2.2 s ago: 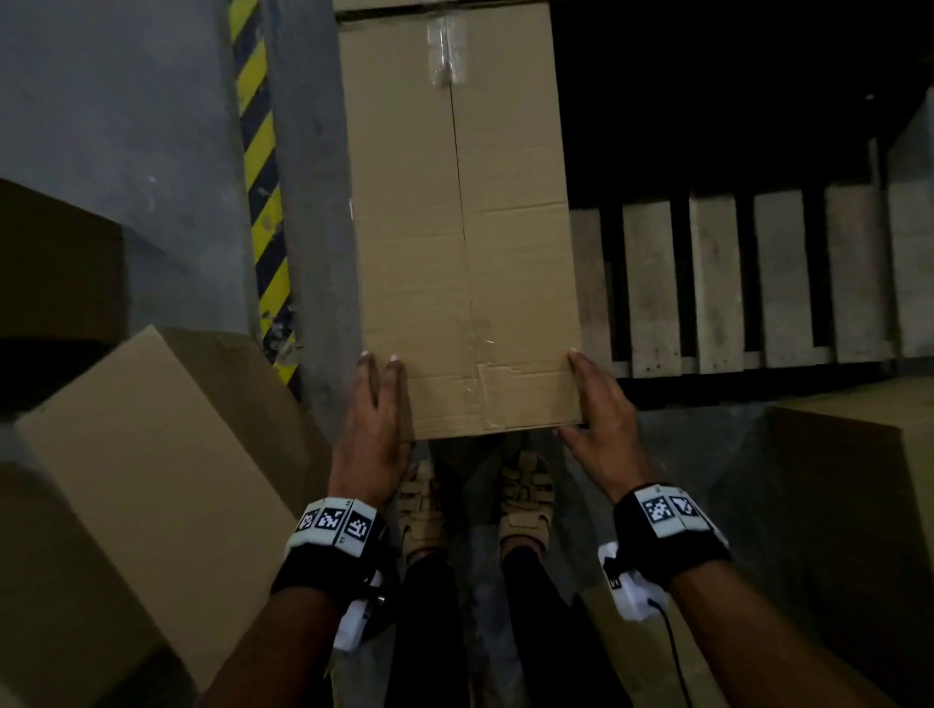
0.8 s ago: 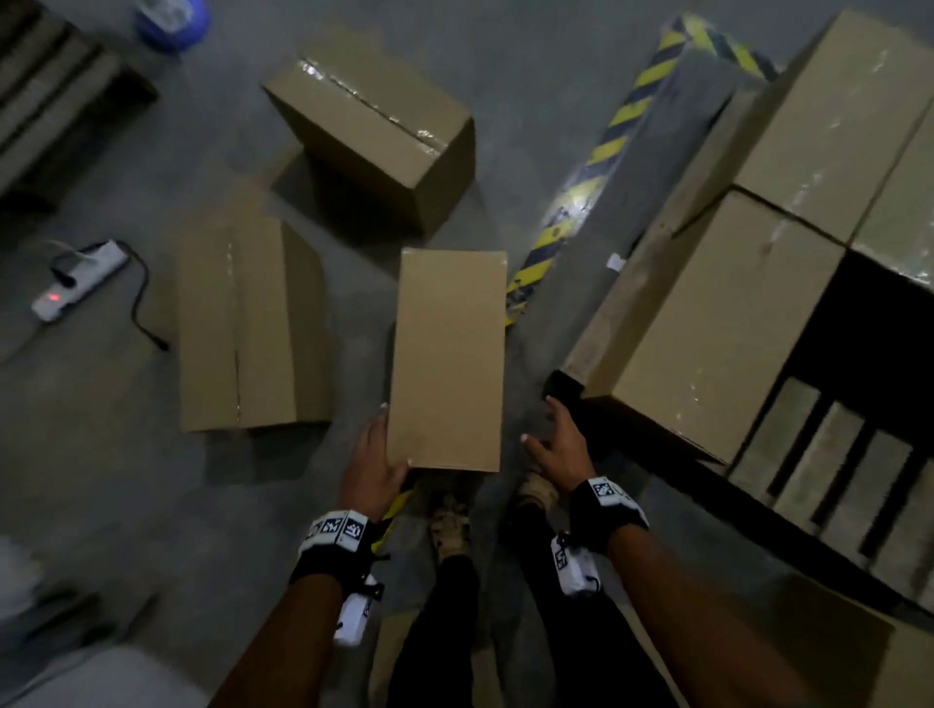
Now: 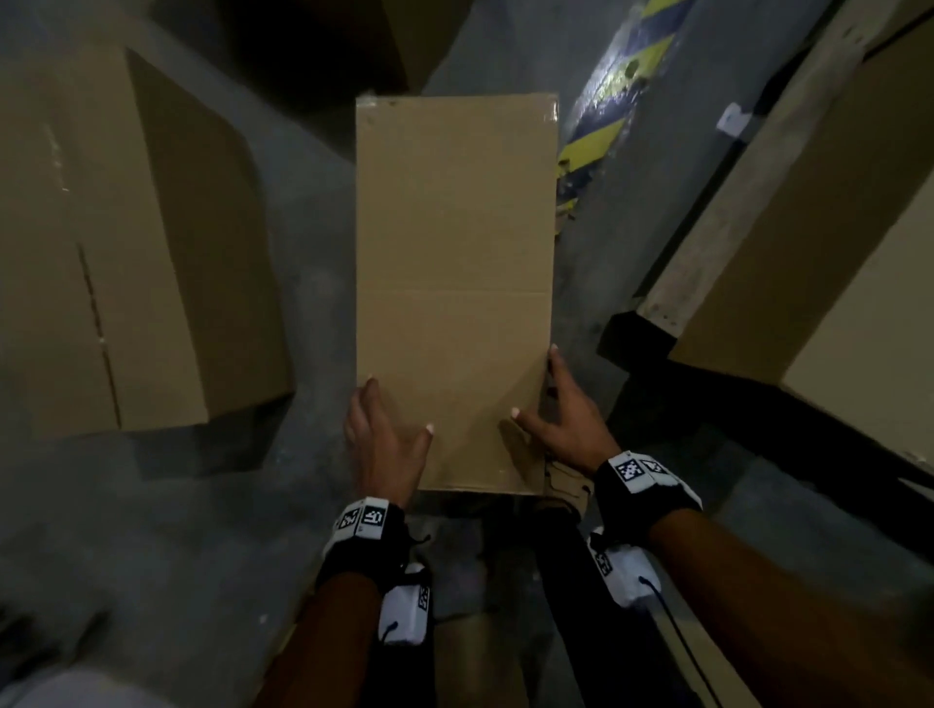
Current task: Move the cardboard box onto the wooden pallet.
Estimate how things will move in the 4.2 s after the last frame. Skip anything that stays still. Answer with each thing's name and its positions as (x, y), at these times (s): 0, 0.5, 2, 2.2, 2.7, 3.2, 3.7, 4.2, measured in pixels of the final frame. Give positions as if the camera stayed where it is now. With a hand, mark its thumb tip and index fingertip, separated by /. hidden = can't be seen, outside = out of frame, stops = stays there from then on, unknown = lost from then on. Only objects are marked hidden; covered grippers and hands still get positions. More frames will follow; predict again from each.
taped brown cardboard box: (455, 292) (402, 286) (407, 336) (404, 335) (403, 383) (257, 516) hidden hidden
left hand: (429, 428)/(372, 381) (365, 404)/(313, 362) (342, 403)/(283, 342) (357, 394)/(285, 322) (318, 462)/(201, 334) unknown
right hand: (513, 409)/(554, 346) (464, 405)/(476, 363) (435, 377)/(488, 316) (428, 378)/(479, 309) (418, 455)/(514, 309) unknown

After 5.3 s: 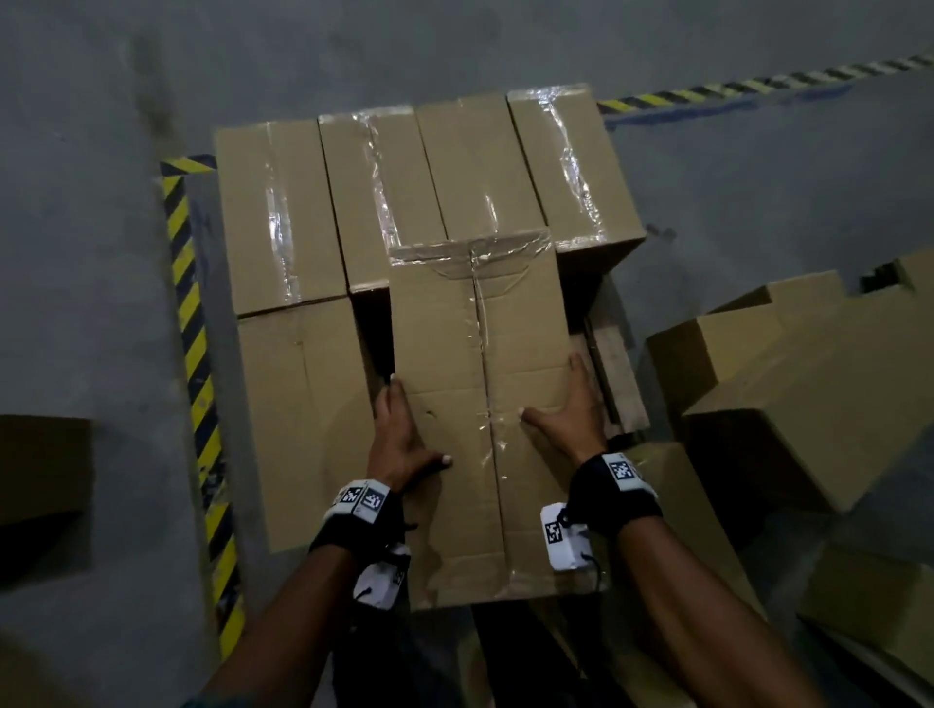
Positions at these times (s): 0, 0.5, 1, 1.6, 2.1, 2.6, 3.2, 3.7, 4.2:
taped brown cardboard box: (489, 416) (486, 394) (453, 395) (445, 402) (444, 400) (437, 387) (428, 383) stops
left hand: (458, 458)/(390, 376) (463, 431)/(412, 376) (439, 434)/(396, 395) (449, 518)/(422, 452) (438, 536)/(432, 465) (436, 519)/(431, 457) (415, 509)/(424, 453) (414, 514)/(424, 455) (432, 512)/(427, 452)
right hand: (521, 409)/(576, 352) (514, 404)/(546, 361) (485, 413)/(505, 375) (483, 493)/(500, 433) (495, 515)/(499, 456) (503, 497)/(492, 445) (497, 490)/(488, 440) (490, 489)/(485, 436) (487, 499)/(487, 435)

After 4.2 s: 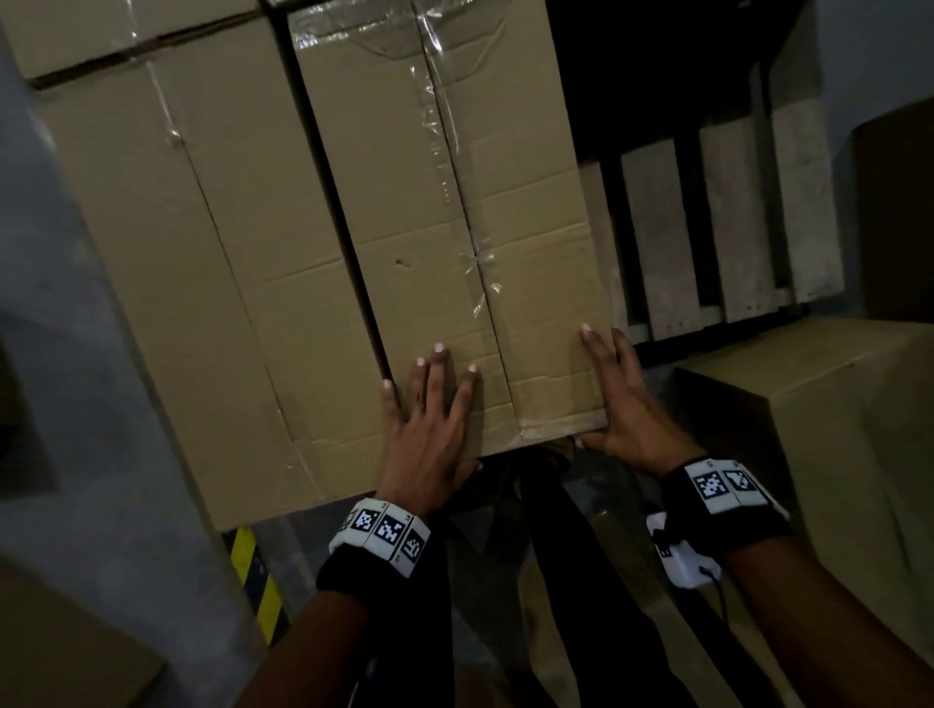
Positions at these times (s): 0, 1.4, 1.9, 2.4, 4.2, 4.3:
taped brown cardboard box: (464, 226) (459, 205) stops
right hand: (580, 445)/(587, 329) outside outside outside outside outside

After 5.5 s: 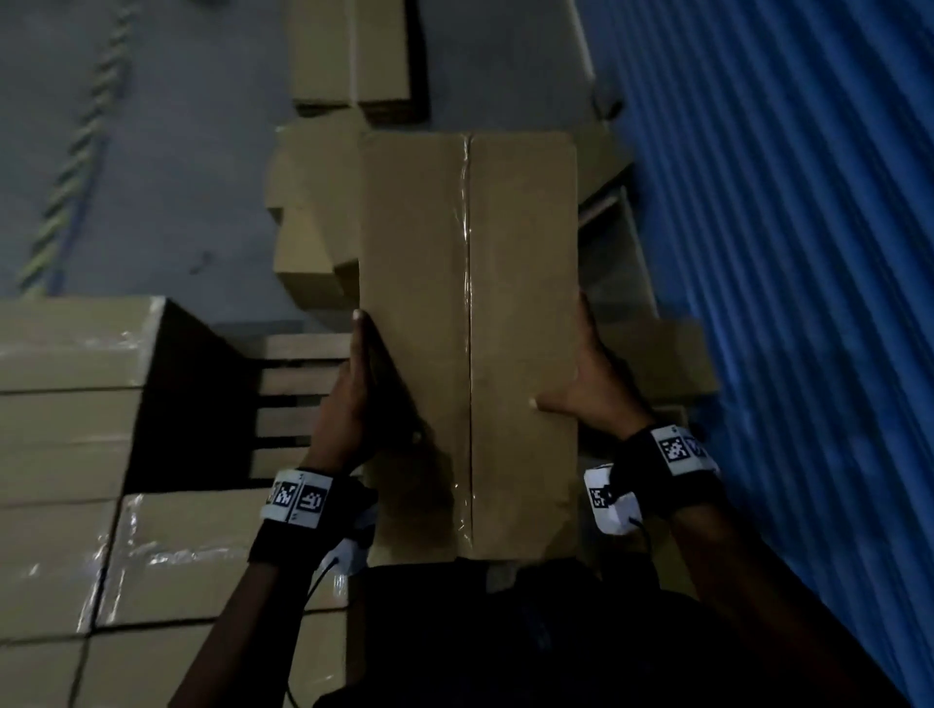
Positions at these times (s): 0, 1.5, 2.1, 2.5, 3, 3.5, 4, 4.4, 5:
taped brown cardboard box: (470, 347) (219, 349) (251, 397) (244, 418) (241, 430) (255, 430) (256, 431) (251, 431) (248, 431)
left hand: (423, 432)/(353, 314) (257, 399)/(132, 420) (290, 429)/(215, 459) (284, 447)/(225, 474) (294, 459)/(236, 473) (359, 450)/(307, 451) (362, 470)/(310, 456) (353, 482)/(311, 457) (358, 473)/(311, 454)
right hand: (529, 401)/(587, 286) (269, 313)/(218, 260) (284, 368)/(237, 342) (278, 387)/(236, 357) (298, 406)/(259, 384) (364, 404)/(334, 376) (361, 403)/(333, 381) (359, 406)/(331, 381) (363, 408)/(337, 375)

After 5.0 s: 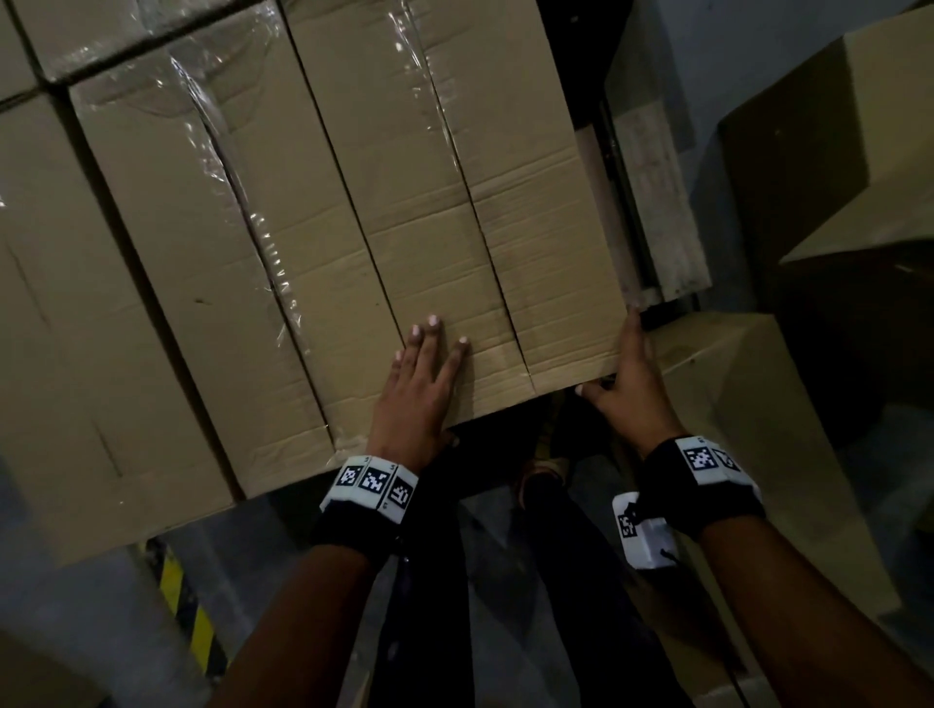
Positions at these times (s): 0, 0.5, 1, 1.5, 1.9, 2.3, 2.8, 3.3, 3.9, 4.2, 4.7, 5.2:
taped brown cardboard box: (464, 187) (447, 173) stops
taped brown cardboard box: (752, 431) (752, 431) (752, 431) (752, 431) (833, 544) (817, 524) (794, 533) (821, 577) outside hidden hidden hidden
left hand: (454, 436)/(459, 337) (526, 442)/(517, 373) (617, 522)/(655, 453) (697, 593)/(714, 518) (724, 561)/(681, 490) (726, 554)/(669, 459) (698, 556)/(636, 464) (687, 602)/(645, 495) outside outside unknown
right hand: (579, 387)/(634, 309) (602, 410)/(664, 343) (686, 563)/(766, 556) (787, 642)/(839, 639) (804, 575)/(854, 558) (795, 515)/(861, 493) (763, 557)/(841, 512) (787, 625)/(897, 578) outside outside unknown

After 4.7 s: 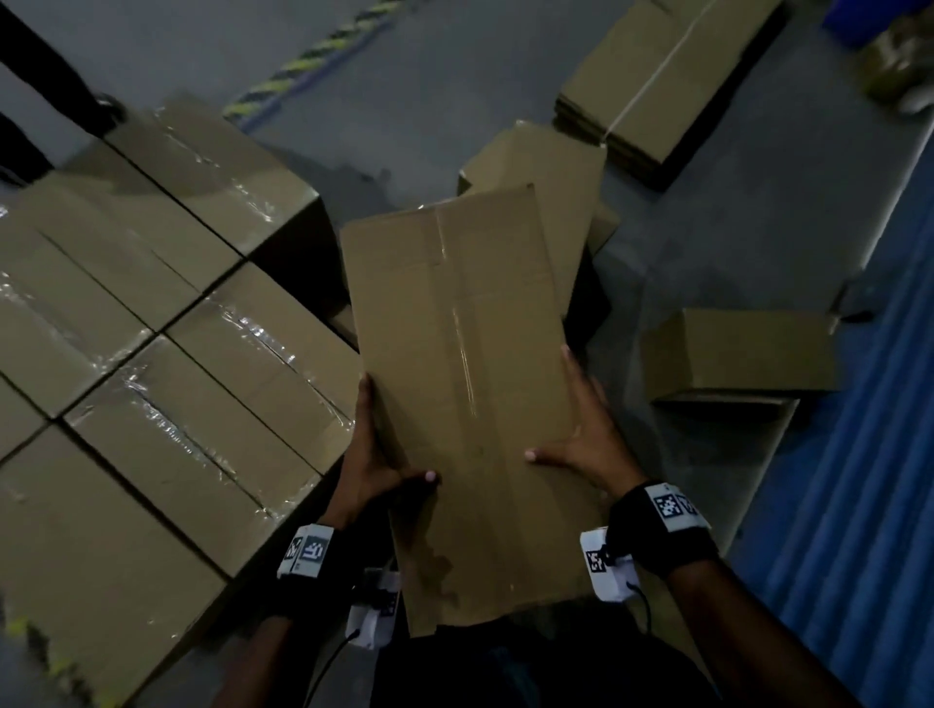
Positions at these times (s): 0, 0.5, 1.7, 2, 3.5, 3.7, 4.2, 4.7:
taped brown cardboard box: (470, 409) (380, 325) (378, 259) (366, 273) (367, 293) (372, 295) (373, 294) (358, 284)
left hand: (443, 473)/(366, 373) (355, 380)/(260, 303) (357, 281)/(299, 268) (353, 288)/(297, 294) (427, 375)/(384, 340) (437, 389)/(396, 354) (433, 390)/(396, 355) (414, 378)/(380, 351)
right hand: (526, 456)/(570, 349) (438, 336)/(462, 235) (400, 244)/(406, 201) (394, 257)/(386, 208) (446, 339)/(420, 309) (466, 356)/(438, 328) (476, 347)/(437, 326) (457, 336)/(420, 316)

